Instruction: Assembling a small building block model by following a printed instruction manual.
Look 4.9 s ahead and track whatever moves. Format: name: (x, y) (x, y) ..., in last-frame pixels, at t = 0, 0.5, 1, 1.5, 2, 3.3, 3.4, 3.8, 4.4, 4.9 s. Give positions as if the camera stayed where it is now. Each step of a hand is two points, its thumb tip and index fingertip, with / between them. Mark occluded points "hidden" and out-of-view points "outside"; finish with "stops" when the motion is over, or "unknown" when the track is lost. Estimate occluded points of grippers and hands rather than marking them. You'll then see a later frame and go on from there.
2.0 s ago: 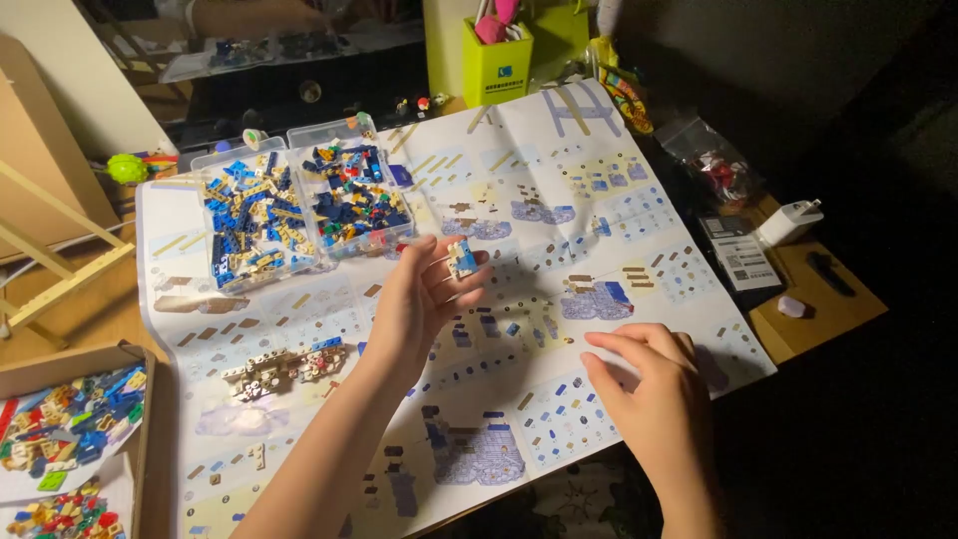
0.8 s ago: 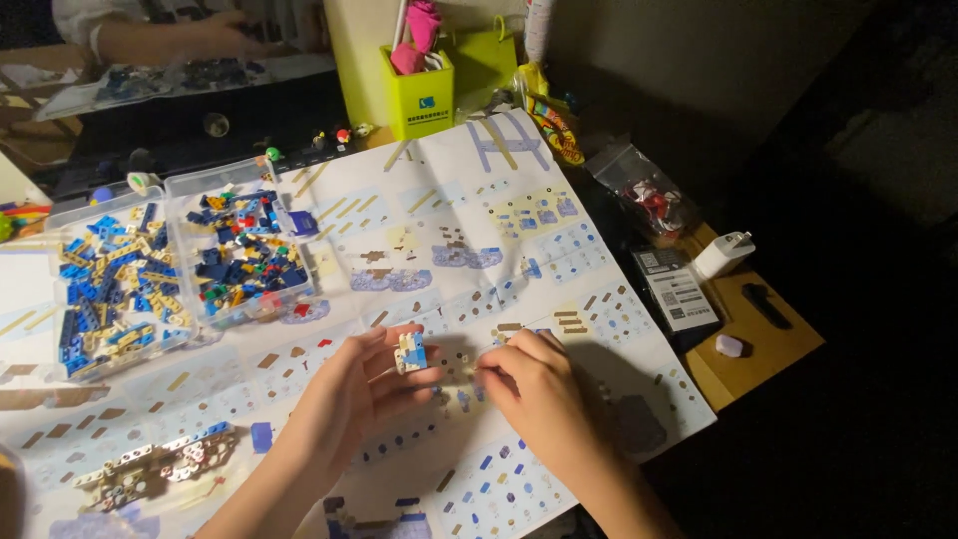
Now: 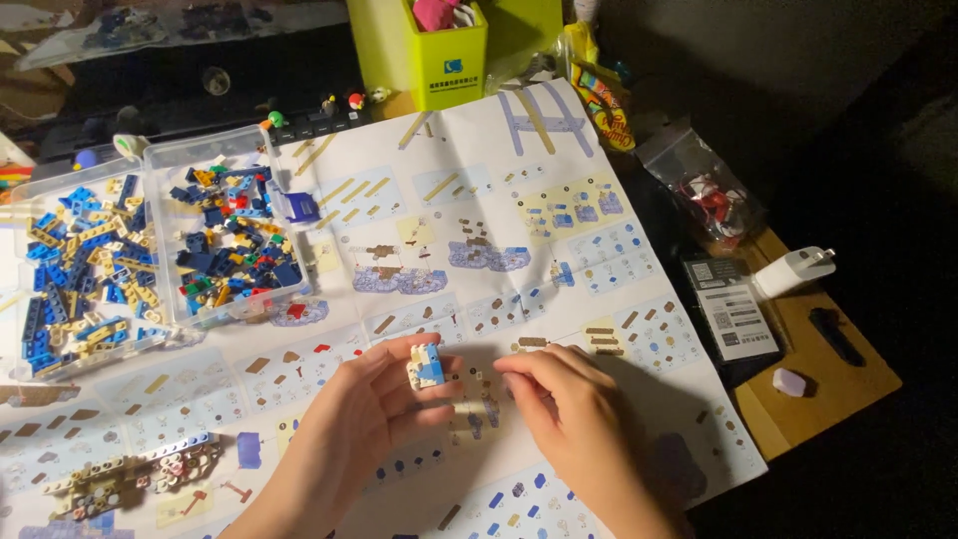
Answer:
blue and cream block assembly: (425, 367) (420, 356) (422, 357) (423, 360) (425, 357) (428, 356) (427, 356) (429, 356) (430, 352) (427, 348)
left hand: (380, 358)/(433, 345) (374, 338)/(433, 334) (372, 338)/(432, 335) (401, 368)/(436, 346) (407, 366)/(438, 348) (407, 370)/(437, 348) (408, 369)/(438, 347) (407, 368)/(440, 348) (410, 366)/(433, 341) (409, 358)/(421, 346)

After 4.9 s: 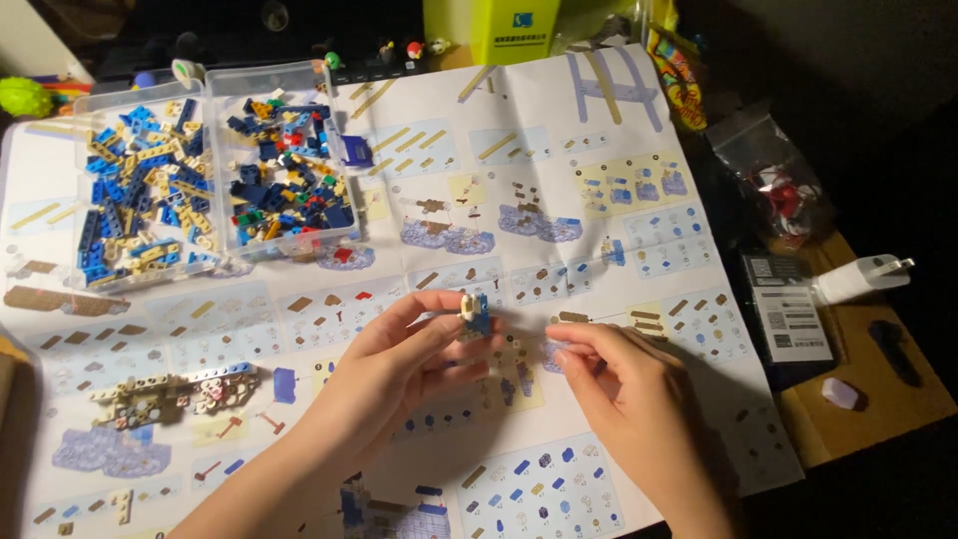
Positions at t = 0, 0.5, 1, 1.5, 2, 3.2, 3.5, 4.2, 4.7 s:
blue and cream block assembly: (474, 313) (466, 311) (475, 324) (460, 312) (486, 337) (506, 361) (512, 362) (511, 358) (499, 345)
tiny tan block piece: (513, 343) (513, 343) (513, 343) (538, 344) (563, 344) (538, 362) (543, 357) (531, 355) (514, 345)
left hand: (456, 321)/(467, 310) (464, 336)/(462, 299) (470, 343)/(468, 310) (448, 321)/(447, 285) (478, 353)/(483, 316) (500, 382)/(494, 343) (507, 387)/(500, 351) (507, 380)/(492, 351) (494, 366)/(479, 338)
right hand: (567, 359)/(550, 335) (536, 375)/(523, 360) (537, 368)/(534, 367) (639, 330)/(607, 363) (570, 349)/(552, 339) (553, 362)/(542, 387) (554, 364)/(543, 362) (542, 363)/(536, 369) (503, 389)/(517, 354)

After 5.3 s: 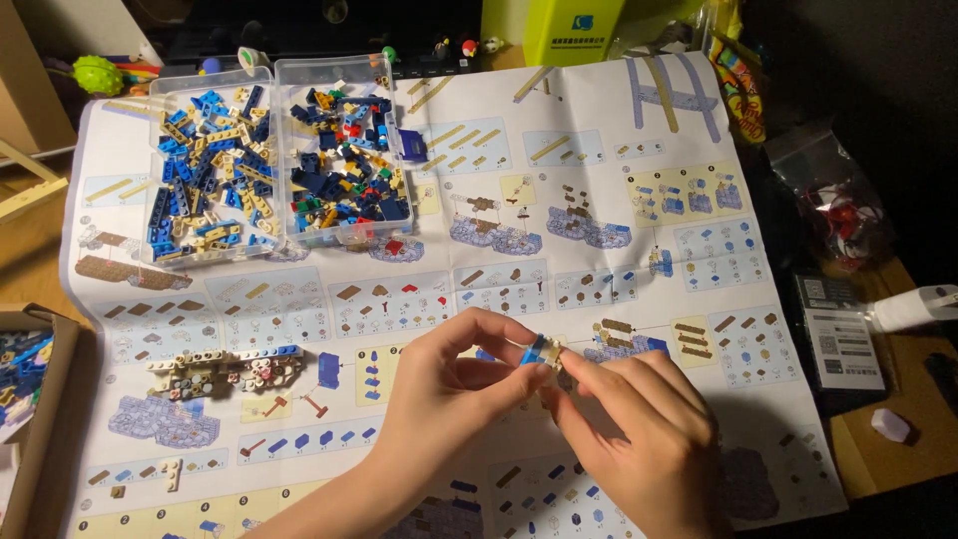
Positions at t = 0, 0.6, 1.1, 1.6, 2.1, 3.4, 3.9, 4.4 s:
blue and cream block assembly: (542, 355) (554, 355) (558, 349) stops
left hand: (541, 372)/(528, 349) (543, 363)/(539, 339) (545, 366)/(572, 343) (538, 363)/(555, 342) (538, 362)/(550, 345) (521, 378)/(524, 354) unknown
right hand: (556, 375)/(564, 360) (556, 378)/(572, 355) (567, 375)/(574, 353) (570, 383)/(575, 332) (571, 383)/(576, 331) (580, 361)/(597, 314) (557, 380)/(573, 323) (564, 373)/(573, 316)

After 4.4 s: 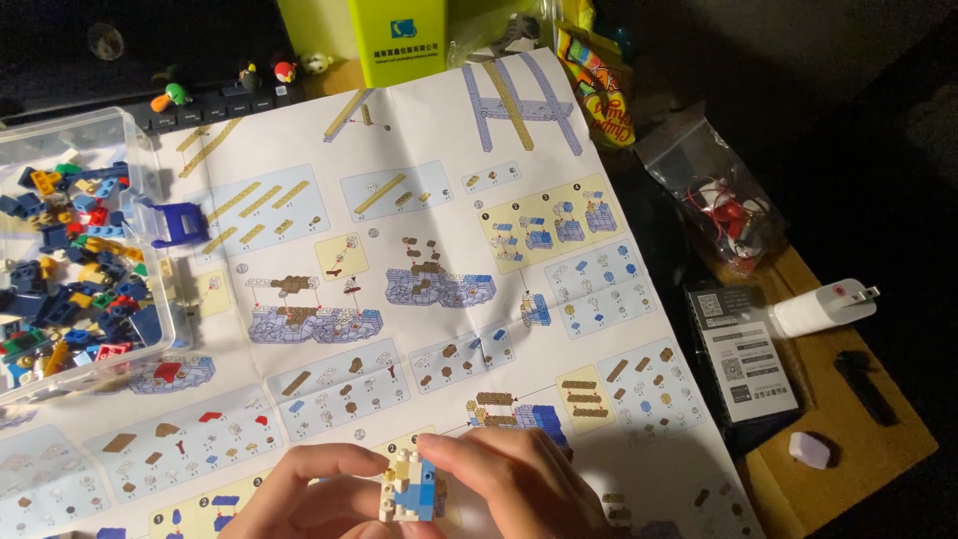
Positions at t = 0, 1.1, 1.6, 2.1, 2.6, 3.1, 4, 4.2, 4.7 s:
blue and cream block assembly: (409, 487) (411, 483) (416, 490) (410, 493) (401, 522) (398, 517) (387, 531) (389, 531) (389, 517)
right hand: (419, 516)/(421, 436) (427, 510)/(420, 440) (423, 519)/(423, 442) (431, 524)/(421, 444) outside/(406, 448) outside/(400, 470) outside/(408, 535) outside outside/(398, 528)

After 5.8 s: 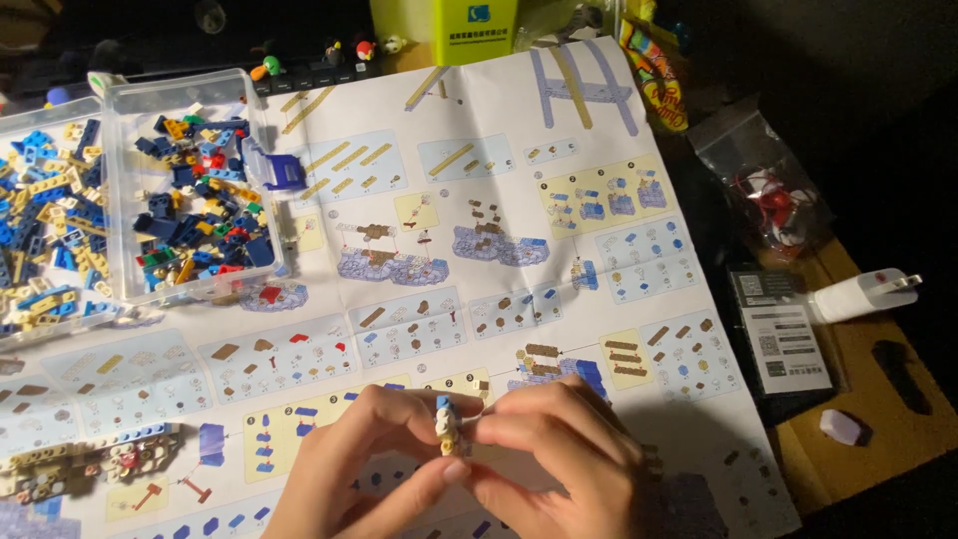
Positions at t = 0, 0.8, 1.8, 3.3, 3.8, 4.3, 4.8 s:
blue and cream block assembly: (448, 425) (337, 327) (356, 337) (426, 376) (431, 371) stops
left hand: (458, 467)/(436, 441) (327, 358)/(323, 343) (344, 356)/(344, 346) (405, 406)/(431, 345) (416, 406)/(436, 338) stops
right hand: (452, 445)/(472, 430) (447, 453)/(430, 428) (567, 385)/(568, 373) (718, 320)/(563, 309) (734, 325)/(577, 299) stops

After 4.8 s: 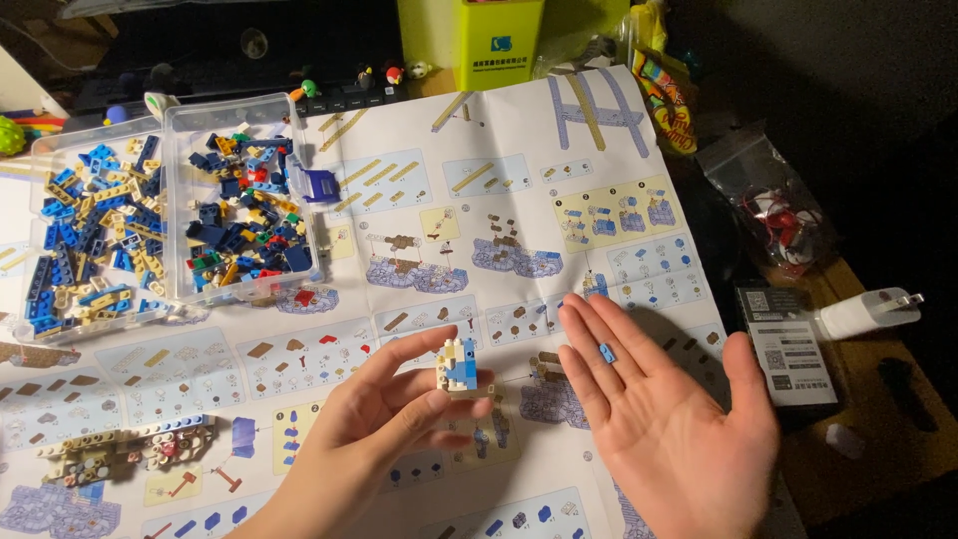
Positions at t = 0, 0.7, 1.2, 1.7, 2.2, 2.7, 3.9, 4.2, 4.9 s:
blue and cream block assembly: (457, 365) (458, 365) (459, 363) (458, 362) (459, 363) (475, 386) (499, 403) stops
small light blue block piece: (608, 355) (606, 356) (606, 359) (628, 349) (545, 377) hidden (519, 400) (515, 399) hidden
left hand: (441, 395)/(457, 335) (442, 394)/(459, 335) (441, 392)/(461, 333) (442, 392)/(463, 332) (440, 392)/(464, 329) (449, 399)/(486, 347) (491, 427)/(480, 423) (490, 426)/(492, 414) (490, 427)/(485, 406)
right hand: (738, 325)/(592, 300) (720, 327)/(588, 303) (621, 365)/(580, 304) (639, 364)/(626, 321) (556, 390)/(563, 357) (534, 400)/(521, 372) (527, 419)/(528, 417) (526, 420)/(527, 418) (523, 421)/(525, 405)

